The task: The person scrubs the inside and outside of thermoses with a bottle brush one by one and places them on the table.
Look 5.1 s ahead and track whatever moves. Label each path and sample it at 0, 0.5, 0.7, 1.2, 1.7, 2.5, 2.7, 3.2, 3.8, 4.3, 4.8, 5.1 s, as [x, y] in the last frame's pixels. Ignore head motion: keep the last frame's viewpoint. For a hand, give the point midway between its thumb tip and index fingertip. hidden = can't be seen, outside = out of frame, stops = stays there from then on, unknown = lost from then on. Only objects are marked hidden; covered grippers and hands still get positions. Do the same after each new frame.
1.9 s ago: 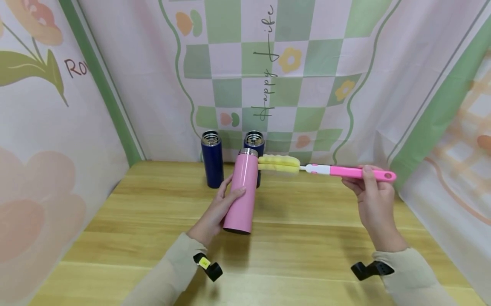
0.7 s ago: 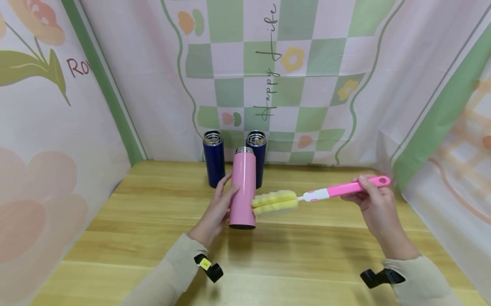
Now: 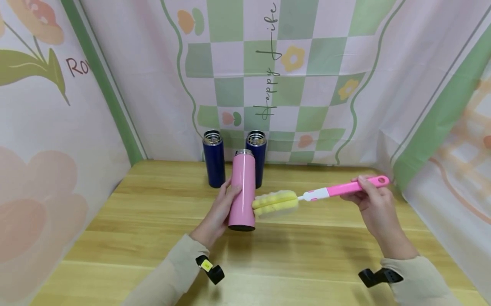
pink thermos: [242, 190] [244, 190] [244, 191] [246, 193] [244, 186] [240, 178] [241, 177] [242, 178] [240, 180] [243, 180] [243, 182] [243, 184]
bottle brush with pink handle and yellow sponge: [321, 193] [323, 180] [324, 175] [326, 175] [324, 189] [315, 211] [307, 213] [305, 212] [313, 211] [300, 215] [304, 214] [312, 215]
right hand: [365, 180] [367, 174] [367, 172] [371, 173] [371, 179] [360, 198] [351, 200] [346, 199] [357, 198] [342, 201] [344, 200] [352, 200]

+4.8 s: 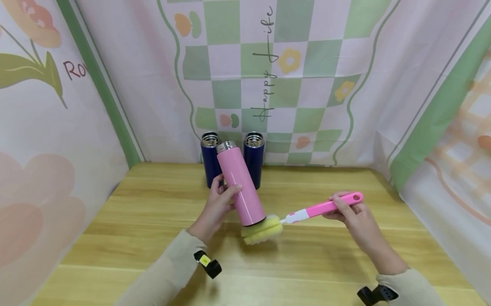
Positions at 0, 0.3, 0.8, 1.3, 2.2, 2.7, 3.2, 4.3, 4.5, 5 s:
pink thermos: [241, 184] [241, 185] [254, 188] [276, 177] [285, 168] stops
bottle brush with pink handle and yellow sponge: [302, 214] [310, 215] [323, 220] [340, 218] [356, 211] [362, 210] [361, 210] [359, 198] [359, 200] [352, 206]
left hand: [244, 180] [246, 180] [265, 185] [287, 178] [294, 168] [296, 167] [296, 165] [283, 185] [278, 188] [262, 193]
right hand: [341, 200] [349, 200] [361, 204] [377, 205] [396, 202] [401, 203] [401, 201] [386, 206] [381, 211] [374, 218]

